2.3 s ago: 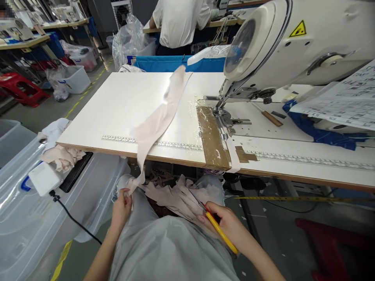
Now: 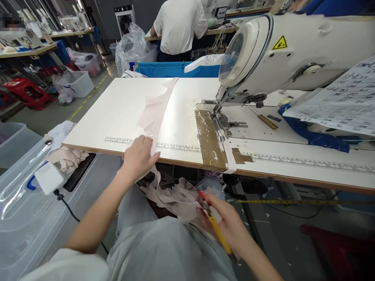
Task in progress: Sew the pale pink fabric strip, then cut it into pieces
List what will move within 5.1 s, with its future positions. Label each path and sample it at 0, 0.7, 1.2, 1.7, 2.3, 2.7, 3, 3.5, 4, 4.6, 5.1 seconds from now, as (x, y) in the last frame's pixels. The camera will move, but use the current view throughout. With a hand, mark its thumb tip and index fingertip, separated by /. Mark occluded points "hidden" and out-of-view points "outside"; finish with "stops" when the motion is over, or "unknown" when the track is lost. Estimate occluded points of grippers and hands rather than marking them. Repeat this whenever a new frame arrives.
yellow and red handled scissors: (211, 219) (203, 221) (198, 222) (185, 214) (183, 213) (181, 211) (194, 216) (228, 218) (226, 221) (197, 217) (192, 216)
pale pink fabric strip: (152, 129) (148, 139) (160, 142) (159, 143) (159, 143) (159, 138) (159, 138) (159, 138) (148, 138) stops
left hand: (157, 153)/(154, 148) (140, 175)/(140, 177) (160, 202)/(161, 208) (158, 202)/(158, 209) (156, 201)/(157, 208) (153, 198)/(153, 204) (132, 176)/(134, 177) (163, 174)/(162, 174) (146, 201)/(147, 202) (170, 201)/(169, 207) (166, 200)/(167, 209)

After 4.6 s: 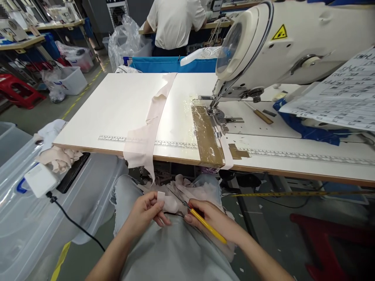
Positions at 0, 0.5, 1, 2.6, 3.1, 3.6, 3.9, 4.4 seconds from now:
yellow and red handled scissors: (195, 214) (189, 212) (186, 213) hidden (187, 219) (184, 214) (180, 212) (196, 218)
pale pink fabric strip: (145, 136) (145, 136) (145, 136) (159, 137) (160, 140) (160, 140) (160, 140) (162, 136)
left hand: (167, 199)/(167, 204) (164, 198)/(165, 206) (163, 199)/(164, 208) (159, 203)/(159, 207) (157, 204)/(159, 211) (158, 203)/(158, 211) (159, 204)/(157, 212) (157, 173)/(158, 175)

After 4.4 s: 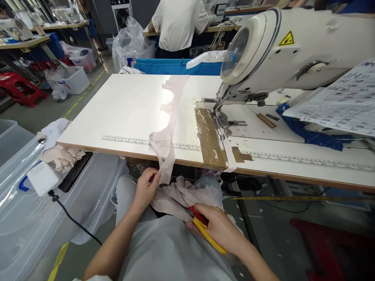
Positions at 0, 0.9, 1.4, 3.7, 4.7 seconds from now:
yellow and red handled scissors: (198, 220) (201, 215) (193, 213) (224, 237) (184, 213)
pale pink fabric strip: (165, 137) (140, 135) (139, 135) (159, 141) (160, 141)
left hand: (160, 173)/(161, 176) (168, 197)/(168, 204) (167, 196)/(166, 205) (162, 204)/(163, 209) (159, 203)/(160, 211)
right hand: (188, 220)/(204, 223) (187, 215)/(202, 218) (182, 219)/(199, 216) (209, 236)/(222, 240) (175, 219)/(191, 216)

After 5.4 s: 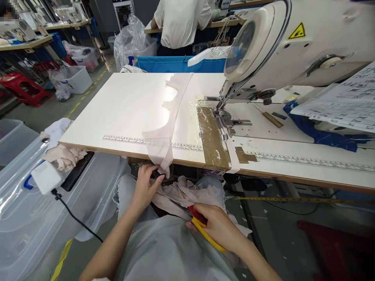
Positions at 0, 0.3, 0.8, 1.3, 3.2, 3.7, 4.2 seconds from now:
yellow and red handled scissors: (197, 219) (212, 219) (221, 220) (205, 220) (212, 220) (238, 233) (264, 246)
pale pink fabric strip: (163, 134) (163, 135) (165, 124) (140, 132) (140, 127) (142, 143) (151, 144)
left hand: (160, 175)/(159, 169) (160, 176)/(161, 173) (134, 182)/(135, 184) (167, 202)/(160, 212) (160, 150)/(158, 145) (145, 114)/(148, 120) (159, 212)/(161, 215)
right hand: (188, 220)/(203, 221) (199, 216)/(216, 220) (206, 217)/(224, 224) (191, 219)/(205, 223) (196, 208)/(202, 214) unknown

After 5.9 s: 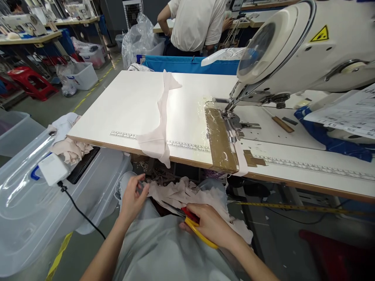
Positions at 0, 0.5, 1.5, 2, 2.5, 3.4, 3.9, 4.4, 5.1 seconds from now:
yellow and red handled scissors: (190, 219) (218, 223) (196, 215) (192, 213) (190, 214) hidden hidden (250, 236) (190, 207)
pale pink fabric strip: (157, 134) (147, 120) (147, 125) (146, 126) (147, 126) (157, 124) (151, 141) (160, 132) (161, 137)
left hand: (150, 184)/(146, 174) (132, 187)/(130, 190) (170, 196)/(169, 201) (169, 196)/(166, 203) (169, 197)/(164, 205) (159, 98)/(156, 96) (150, 126)/(153, 127) (161, 194)/(164, 194) (163, 194)/(163, 201)
right hand: (180, 222)/(196, 222) (201, 216)/(219, 222) (183, 221)/(199, 219) (180, 217)/(198, 215) (179, 216)/(196, 215) unknown

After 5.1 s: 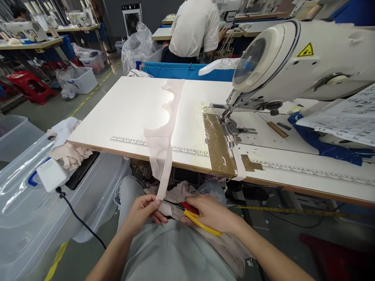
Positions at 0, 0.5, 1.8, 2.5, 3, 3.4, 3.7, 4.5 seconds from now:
yellow and red handled scissors: (190, 212) (188, 212) (212, 224) (196, 220) (194, 219) (191, 217) (193, 218) hidden
pale pink fabric strip: (161, 142) (161, 142) (137, 133) (141, 132) (140, 133) (141, 133) (141, 132) (150, 140)
left hand: (163, 199)/(163, 207) (163, 200)/(163, 207) (167, 213)/(176, 207) (170, 199)/(169, 207) (169, 199)/(168, 208) (171, 201)/(167, 210) (182, 201)/(178, 208) (156, 118)/(156, 126)
right hand: (179, 217)/(196, 215) (179, 215)/(194, 215) (196, 221)/(214, 226) (183, 225)/(201, 223) (181, 224)/(201, 223) (180, 220)/(197, 221) (182, 214)/(193, 215) unknown

